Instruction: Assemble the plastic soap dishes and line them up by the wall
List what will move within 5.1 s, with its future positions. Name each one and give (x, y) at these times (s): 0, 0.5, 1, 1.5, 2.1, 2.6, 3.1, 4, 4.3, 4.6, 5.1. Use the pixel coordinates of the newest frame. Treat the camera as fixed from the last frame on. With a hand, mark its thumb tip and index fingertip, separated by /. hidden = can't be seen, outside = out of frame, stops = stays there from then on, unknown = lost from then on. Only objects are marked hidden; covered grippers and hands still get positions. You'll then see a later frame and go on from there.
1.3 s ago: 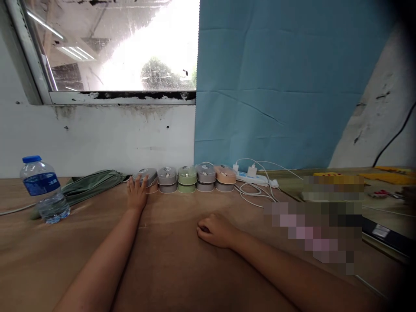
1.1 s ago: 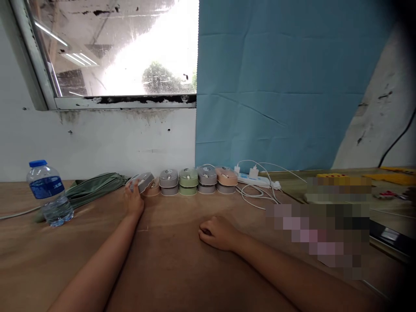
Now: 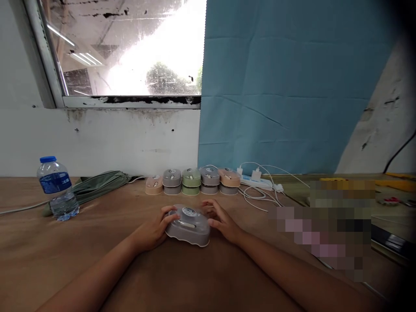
gray soap dish body: (188, 228) (190, 234) (192, 233) (194, 234) stops
clear soap dish lid: (189, 219) (189, 226) (191, 224) (198, 202) (199, 215) (180, 218) (141, 205) (125, 207) (123, 206) (122, 206) (127, 208)
left hand: (166, 229)/(180, 217) (168, 247)/(178, 221) (172, 245)/(173, 210) (176, 246)/(180, 212) (174, 226)/(188, 221) (162, 223)/(165, 219) (135, 216)/(137, 208) (134, 205)/(120, 214) (130, 205)/(119, 212) (127, 206)/(118, 210) (176, 255)/(187, 243)
right hand: (207, 219)/(203, 204) (206, 252)/(196, 213) (210, 245)/(196, 213) (216, 204)/(208, 200) (210, 204)/(210, 213) (208, 206)/(204, 218) (204, 212)/(204, 220) (203, 214)/(205, 221) (204, 215)/(205, 220) (204, 215)/(204, 220) (204, 219)/(202, 217)

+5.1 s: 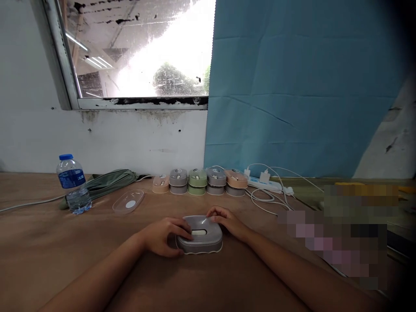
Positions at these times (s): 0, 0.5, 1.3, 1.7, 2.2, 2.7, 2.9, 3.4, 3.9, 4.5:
gray soap dish body: (200, 235) (194, 223) (144, 175) (145, 184) (146, 184) (142, 186) stops
cream soap dish tray: (199, 232) (193, 238) (188, 237) (188, 236) (189, 236) (188, 236) (189, 235) (189, 236) (191, 229) (201, 204)
pink soap dish body: (161, 185) (161, 185) (161, 185) (161, 185) (161, 185) (161, 185) (161, 185) (163, 186) (161, 189) (198, 236)
clear soap dish lid: (161, 180) (161, 180) (161, 180) (161, 180) (161, 180) (161, 180) (161, 180) (163, 181) (162, 184) (198, 228)
left hand: (183, 252)/(193, 240) (180, 230)/(183, 223) (147, 181)/(144, 182) (146, 191)/(143, 191) (148, 189)/(142, 186) unknown
right hand: (210, 218)/(208, 216) (208, 241)/(202, 207) (208, 248)/(200, 214) (208, 248)/(200, 215) (208, 247)/(200, 215) (208, 246)/(199, 215) (208, 246)/(200, 215) (208, 249)/(198, 223) (208, 240)/(209, 226) (218, 215)/(217, 209)

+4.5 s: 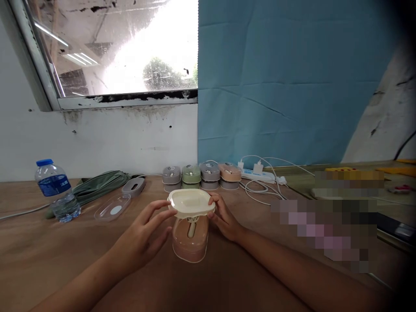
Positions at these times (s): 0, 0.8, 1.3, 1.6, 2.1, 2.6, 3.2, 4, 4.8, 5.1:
cream soap dish tray: (191, 203) (153, 199) (154, 186) (156, 185) (152, 187) stops
pink soap dish body: (190, 237) (190, 237) (190, 237) (191, 234) (190, 237) (191, 241) (191, 242) (190, 241) (189, 226) (191, 227)
clear soap dish lid: (191, 228) (191, 228) (191, 228) (192, 224) (190, 226) (163, 212) (156, 205) (114, 206) stops
left hand: (168, 230)/(180, 214) (154, 208)/(154, 207) (153, 194)/(155, 193) (156, 192)/(156, 188) (183, 255)/(191, 238) (148, 210)/(155, 205) (153, 217)/(152, 220) (114, 216)/(115, 211) (192, 241)/(191, 241) (192, 237)/(193, 234)
right hand: (210, 212)/(209, 206) (206, 216)/(201, 205) (205, 221)/(198, 215) (204, 230)/(197, 216) (206, 247)/(197, 214) (200, 225)/(198, 208) (199, 224)/(197, 213) (199, 223)/(196, 214) (202, 219)/(195, 203) (206, 212)/(196, 205)

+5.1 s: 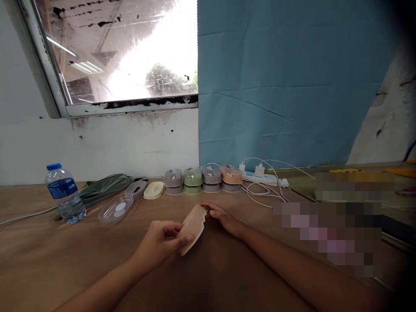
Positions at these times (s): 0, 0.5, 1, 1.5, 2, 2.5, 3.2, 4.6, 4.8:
pink soap dish body: (192, 228) (194, 229) (175, 206) (136, 182) (139, 185) (139, 186) (135, 186) stops
cream soap dish tray: (195, 239) (197, 241) (199, 242) (200, 241) (200, 242) (200, 242) (197, 234) (159, 187) (152, 188)
left hand: (193, 237)/(194, 235) (194, 241)/(194, 239) (170, 207)/(171, 206) (137, 187)/(137, 185) (137, 189)/(138, 188) (137, 191)/(137, 190) (207, 260)/(205, 263) (161, 190)/(160, 183) (176, 184)/(170, 170)
right hand: (207, 214)/(198, 207) (205, 211)/(198, 208) (205, 216)/(200, 206) (204, 220)/(201, 214) (204, 221)/(201, 215) (204, 220)/(201, 215) (202, 221)/(204, 216) stops

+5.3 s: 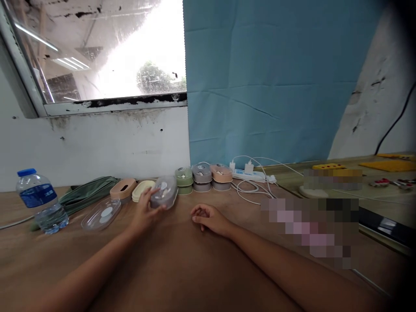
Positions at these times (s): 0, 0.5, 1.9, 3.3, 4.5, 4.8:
gray soap dish body: (164, 194) (163, 234) (170, 248) stops
clear soap dish lid: (164, 188) (164, 225) (151, 212) (97, 214) (101, 212) (101, 213)
left hand: (164, 204)/(160, 189) (161, 250)/(162, 228) (144, 224)/(149, 210) (85, 227)/(90, 227) (95, 226)/(99, 223) (94, 226)/(99, 223)
right hand: (191, 219)/(192, 215) (193, 233)/(187, 226) (194, 239)/(184, 240) stops

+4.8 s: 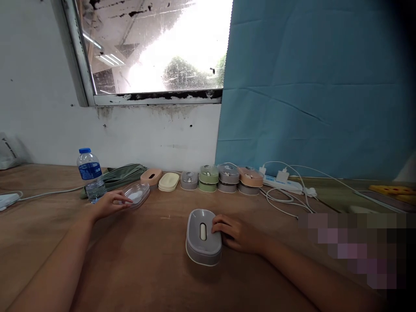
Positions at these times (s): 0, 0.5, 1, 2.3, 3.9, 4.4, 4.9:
gray soap dish body: (204, 237) (204, 237) (203, 234) (195, 217) hidden (154, 171) (155, 171)
cream soap dish tray: (203, 231) (203, 231) (202, 230) (198, 242) (197, 232) stops
left hand: (131, 204)/(134, 202) (142, 201)/(143, 191) (201, 267)/(208, 246) (190, 234)/(194, 221) unknown

